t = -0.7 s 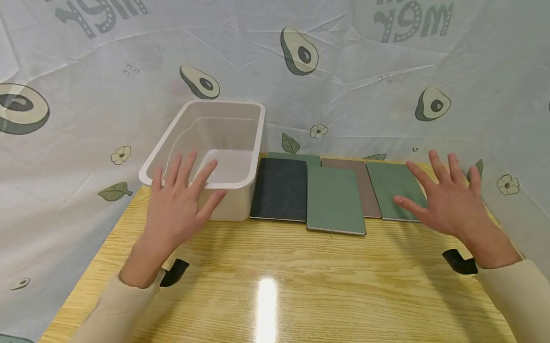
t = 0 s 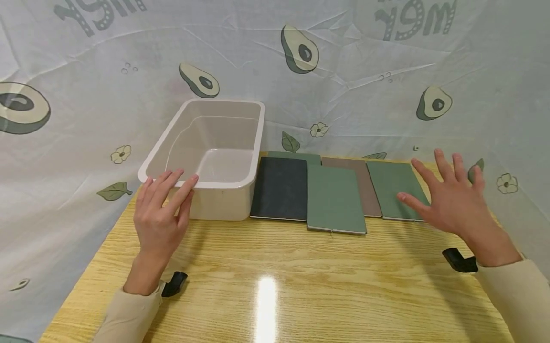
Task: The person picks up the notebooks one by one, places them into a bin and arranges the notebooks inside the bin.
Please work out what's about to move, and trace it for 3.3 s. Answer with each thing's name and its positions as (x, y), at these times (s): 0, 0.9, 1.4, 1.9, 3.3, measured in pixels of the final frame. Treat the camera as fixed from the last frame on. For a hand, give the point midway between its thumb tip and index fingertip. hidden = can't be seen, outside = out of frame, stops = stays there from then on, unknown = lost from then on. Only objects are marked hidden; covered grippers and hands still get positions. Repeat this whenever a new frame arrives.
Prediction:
right hand: (400, 179) (391, 197) (393, 194) (454, 176) (474, 187)

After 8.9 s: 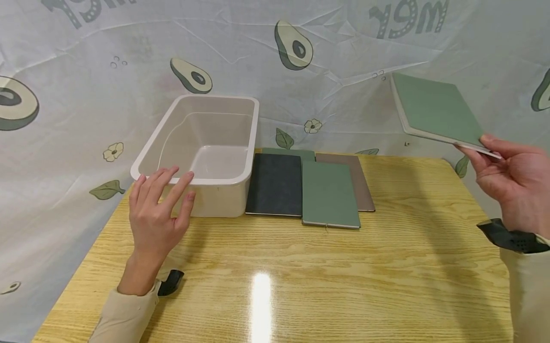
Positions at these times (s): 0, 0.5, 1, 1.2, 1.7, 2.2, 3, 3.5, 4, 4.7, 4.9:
green notebook: hidden (430, 113) (417, 113) (413, 113) (396, 112) (381, 110) (356, 109) (341, 107) (321, 107) (302, 109) (296, 109)

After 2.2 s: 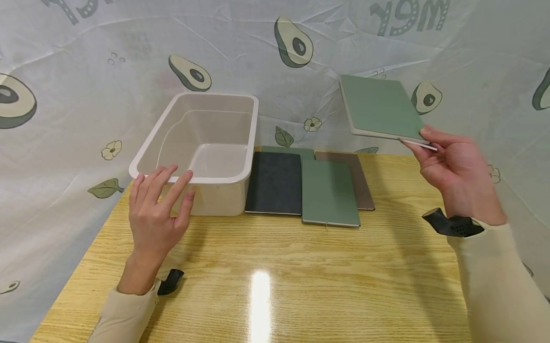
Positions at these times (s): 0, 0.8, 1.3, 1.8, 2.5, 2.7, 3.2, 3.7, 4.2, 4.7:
green notebook: (382, 109) (356, 107) (341, 105) (321, 105) (302, 107) (296, 107) (283, 108) (268, 110) (248, 110) (232, 115)
right hand: (418, 126) (390, 122) (374, 120) (355, 120) (335, 122) (329, 121) (316, 121) (299, 122) (278, 120) (260, 123)

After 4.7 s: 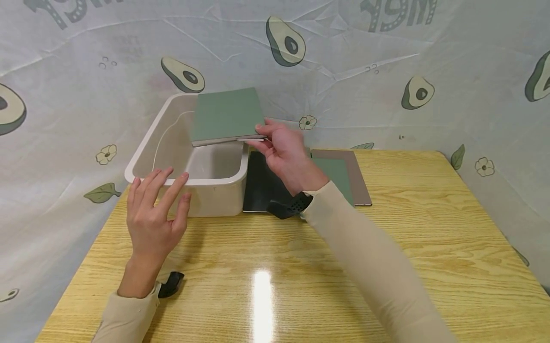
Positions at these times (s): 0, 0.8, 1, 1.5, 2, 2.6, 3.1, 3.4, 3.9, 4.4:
green notebook: (227, 116) (213, 121) (214, 122) (208, 131) (202, 140) (199, 148) (211, 163) stops
right hand: (256, 123) (239, 127) (238, 127) (230, 130) (216, 136) (214, 138) (208, 134) (213, 124) (216, 119) (207, 121)

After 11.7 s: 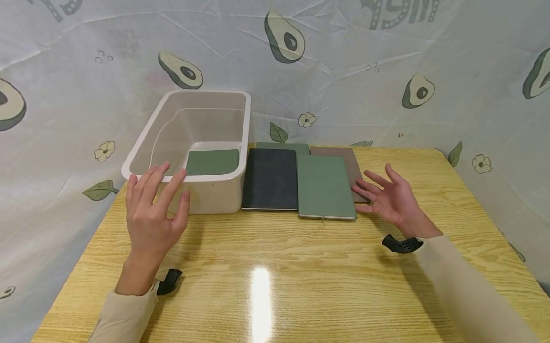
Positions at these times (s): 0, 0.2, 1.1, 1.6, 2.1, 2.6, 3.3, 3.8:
right hand: (369, 169) (370, 169) (354, 172) (345, 181) (343, 183) (343, 184) (345, 184) (346, 179)

